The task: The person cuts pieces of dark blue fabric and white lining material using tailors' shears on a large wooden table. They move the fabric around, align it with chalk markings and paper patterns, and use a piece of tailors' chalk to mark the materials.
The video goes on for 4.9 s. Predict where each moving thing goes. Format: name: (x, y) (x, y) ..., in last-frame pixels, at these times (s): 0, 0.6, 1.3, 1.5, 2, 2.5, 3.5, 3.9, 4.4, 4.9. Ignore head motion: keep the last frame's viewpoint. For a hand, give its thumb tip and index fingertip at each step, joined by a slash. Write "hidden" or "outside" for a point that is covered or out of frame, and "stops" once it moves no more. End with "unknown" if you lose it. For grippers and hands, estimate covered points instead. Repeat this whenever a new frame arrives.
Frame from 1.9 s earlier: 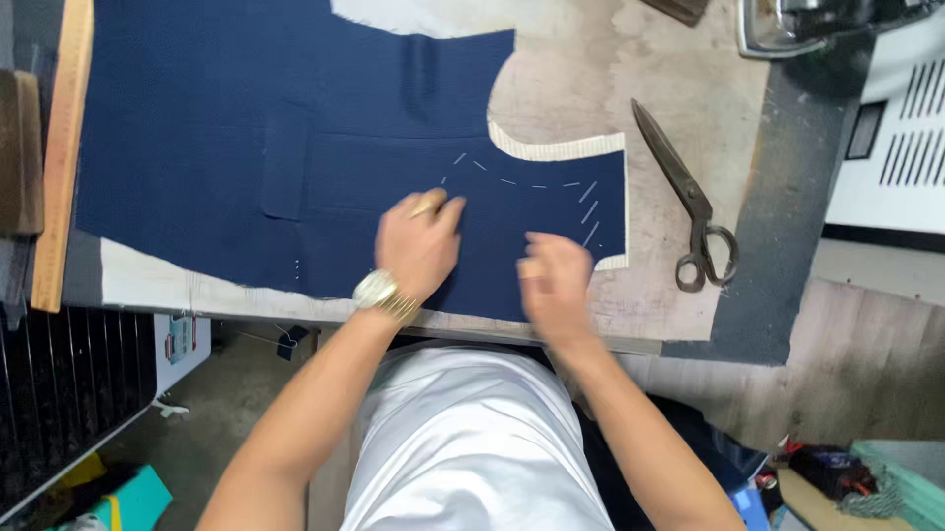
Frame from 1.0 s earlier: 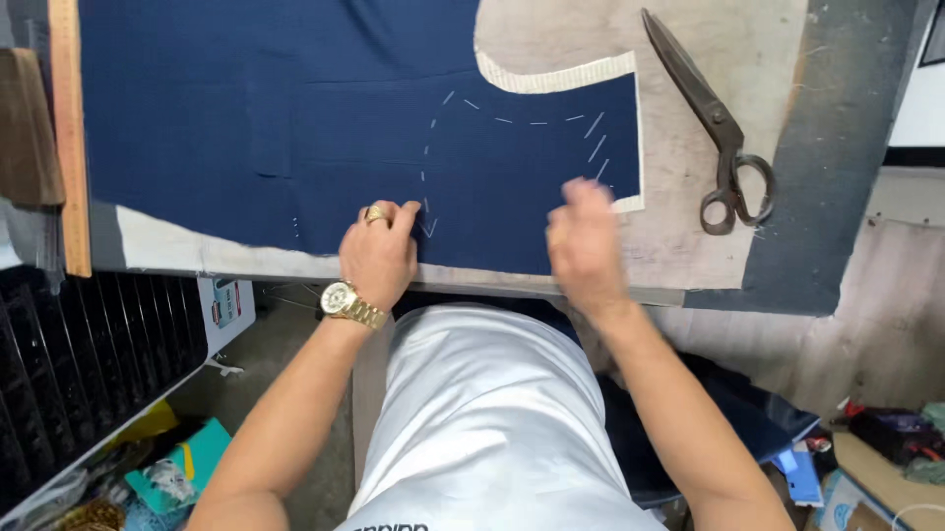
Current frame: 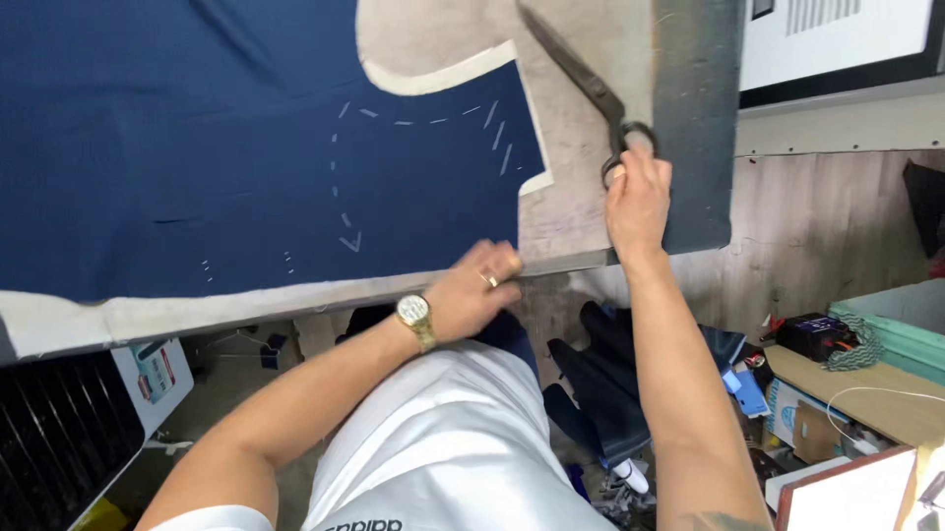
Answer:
navy blue jacket panel with white lining: (229, 155) (308, 166) (345, 169) (346, 174) (355, 181) stops
large metal tailor's shears: (602, 99) (631, 254) (578, 244) (569, 243) (567, 239) (567, 232) (560, 202) (560, 201) (551, 167) (553, 167)
left hand: (516, 297)/(522, 288) (588, 277)/(596, 259) (548, 181)/(548, 178) (547, 178)/(547, 177) stops
right hand: (621, 178)/(622, 158) (631, 303)/(624, 318) (585, 291)/(568, 288) (572, 292)/(561, 286) (570, 292)/(558, 287) (572, 286)/(561, 282) (562, 258)/(553, 257) (563, 257)/(556, 263) (552, 222)/(546, 227) (555, 222)/(552, 232)

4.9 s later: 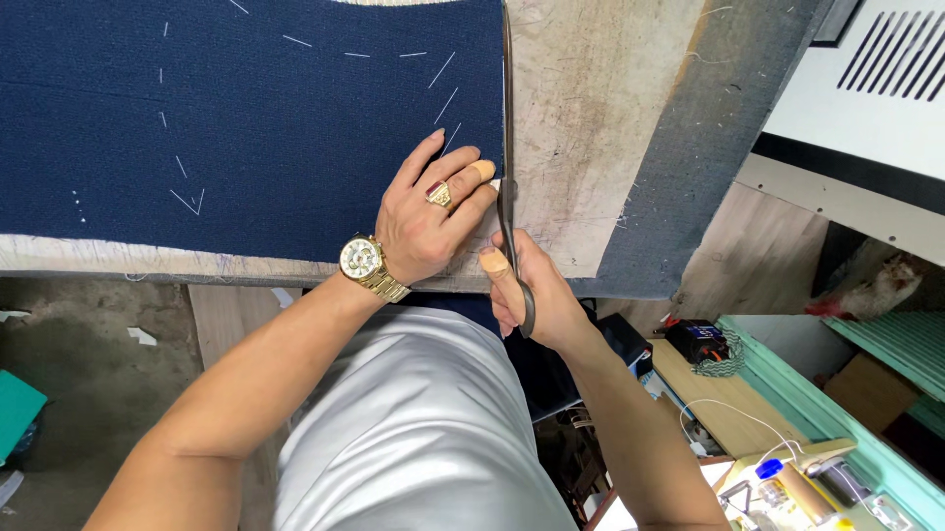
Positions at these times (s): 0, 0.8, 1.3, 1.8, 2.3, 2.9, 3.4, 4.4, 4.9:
navy blue jacket panel with white lining: (199, 125) (196, 126) (139, 103) (96, 80) (196, 110) (231, 140) (240, 143) (242, 149) (246, 150)
large metal tailor's shears: (508, 180) (506, 156) (634, 191) (650, 146) outside outside outside outside (577, 2)
left hand: (488, 196)/(492, 191) (497, 210)/(491, 192) (512, 151)/(513, 91) (505, 185)/(516, 165) (482, 142)/(487, 137) (486, 141)/(489, 137) (485, 143)/(490, 135) (481, 143)/(487, 132) (474, 143)/(485, 134)
right hand: (489, 252)/(483, 254) (485, 224)/(482, 232) (591, 272)/(578, 264) (689, 227)/(651, 199) (746, 47)/(726, 44) (741, 34)/(728, 27) (735, 35)/(718, 24) (671, 64)/(653, 40) (656, 77)/(640, 54)

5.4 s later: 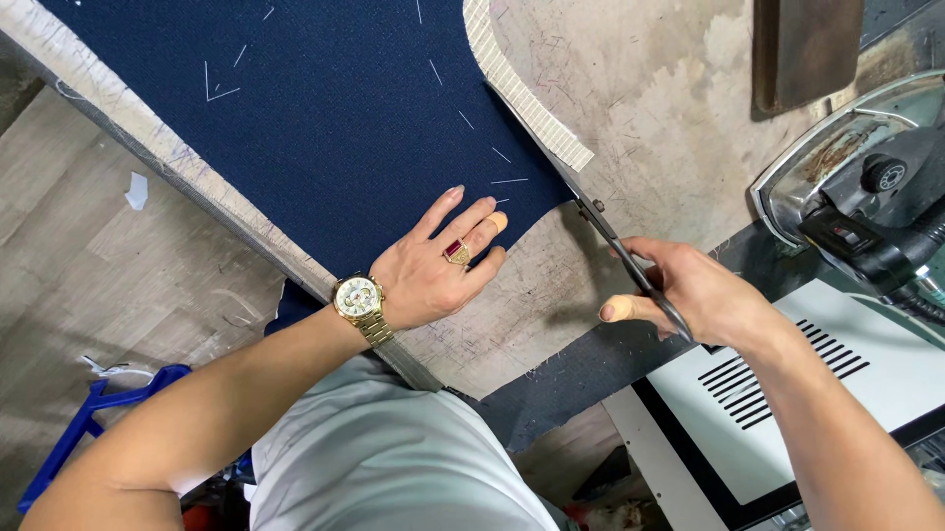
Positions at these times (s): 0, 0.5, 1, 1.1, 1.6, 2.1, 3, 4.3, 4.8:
navy blue jacket panel with white lining: (295, 96) (295, 96) (291, 95) (290, 98) (292, 94) outside outside outside outside
large metal tailor's shears: (592, 214) (586, 220) (577, 218) (576, 218) (567, 223) (572, 275) (536, 221) (511, 233) (504, 230)
left hand: (491, 260)/(499, 249) (490, 262)/(499, 251) (490, 259)/(496, 251) (490, 260)/(497, 251) (491, 258)/(496, 249) (503, 204)/(531, 154) (446, 195)/(457, 179) (353, 164)/(345, 123) (340, 170)/(336, 135)
right hand: (602, 311)/(605, 261) (590, 313)/(597, 269) (577, 317)/(582, 279) (576, 313)/(581, 279) (555, 315)/(571, 276) (563, 365)/(572, 323) (536, 315)/(532, 290) (497, 337)/(498, 311) (489, 329)/(491, 300)

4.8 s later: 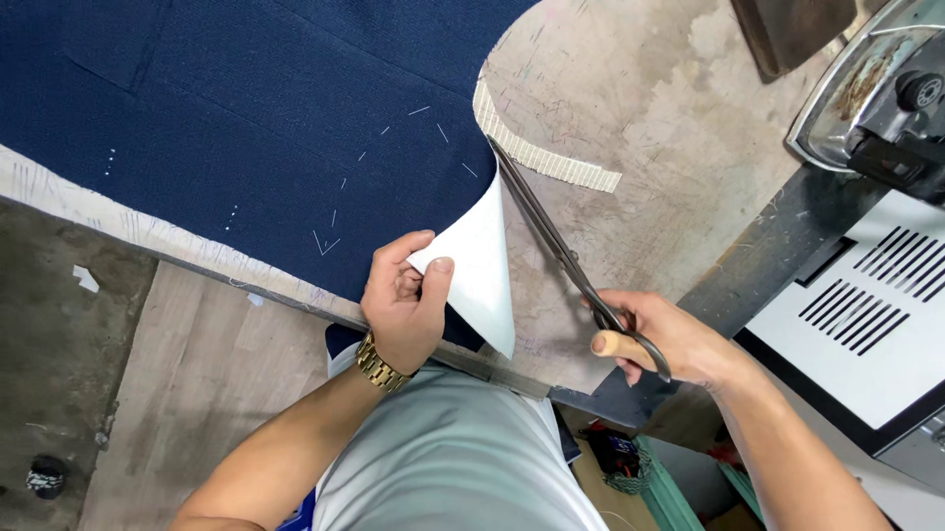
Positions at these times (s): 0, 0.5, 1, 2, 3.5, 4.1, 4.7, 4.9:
navy blue jacket panel with white lining: (251, 133) (253, 129) (240, 112) (241, 74) (237, 4) outside outside (231, 25)
large metal tailor's shears: (567, 258) (558, 256) (535, 258) (494, 256) (438, 240) (430, 233) (586, 444) (602, 503)
long curved strip of cream canvas: (527, 153) (527, 153) (527, 153) (527, 153) (527, 153) (527, 153) (637, 460) outside
left hand: (428, 267)/(417, 242) (431, 264)/(418, 241) (372, 250)/(355, 230) (322, 204)/(302, 185) (272, 68)/(270, 38) (262, 69)/(263, 40) (278, 108)/(279, 51) (394, 170)/(405, 119)
right hand: (583, 348)/(575, 315) (561, 343)/(561, 315) (535, 346)/(535, 333) (476, 338)/(474, 322) (376, 298)/(402, 292) (367, 291)/(390, 290) (593, 429)/(555, 414) (599, 512)/(561, 490)

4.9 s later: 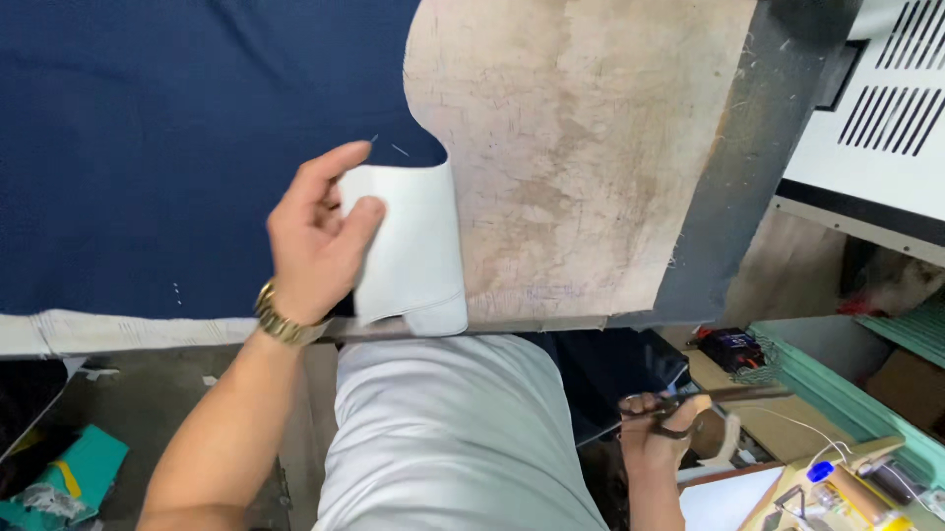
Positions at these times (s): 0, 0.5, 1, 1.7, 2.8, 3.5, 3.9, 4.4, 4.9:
navy blue jacket panel with white lining: (199, 155) (510, 334) (510, 334) (510, 334) (510, 334) (510, 334) (510, 334) (392, 241) (356, 207)
large metal tailor's shears: (706, 398) (662, 291) (684, 239) (675, 218) (674, 216) (672, 204) (708, 231) (622, 344) (522, 384)
left hand: (373, 197)/(361, 152) (500, 245)/(506, 232) (580, 278)/(586, 268) (573, 250)/(586, 253) (572, 252)/(585, 254) (573, 253)/(588, 257) (562, 319)/(560, 310) (533, 302)/(548, 282) (510, 299)/(522, 291)
right hand: (705, 407)/(663, 402) (676, 354)/(662, 345) (748, 287)/(736, 268) (739, 264)/(725, 237) (739, 260)/(756, 227) (746, 245)/(754, 212) (783, 276)/(800, 253) (663, 405)/(641, 396) (534, 456)/(488, 415)

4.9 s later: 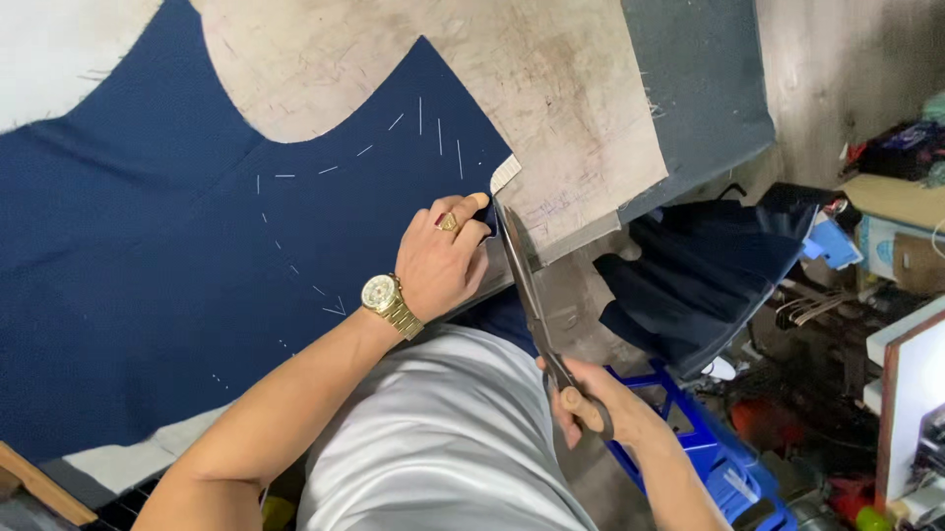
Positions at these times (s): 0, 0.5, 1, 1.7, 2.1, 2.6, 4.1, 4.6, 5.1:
navy blue jacket panel with white lining: (207, 251) (237, 231) (222, 228) (227, 225) (226, 224) (215, 221) (184, 241) (51, 388) (51, 388)
large metal tailor's shears: (537, 324) (518, 315) (507, 314) (487, 310) (477, 313) (453, 302) (647, 399) (658, 189) (644, 29)
left hand: (477, 247)/(480, 234) (475, 234)/(477, 235) (474, 232)/(477, 232) (467, 225)/(469, 227) (460, 224)/(466, 221) (458, 218)/(463, 220) (487, 256)/(481, 243) outside (488, 435)/(505, 401)
right hand: (564, 394)/(528, 368) (514, 384)/(509, 359) (503, 378)/(497, 366) (453, 377)/(469, 354) (446, 374)/(453, 355) (403, 348)/(422, 338) (667, 354)/(639, 364) (617, 249)/(637, 250) (644, 123)/(699, 101)

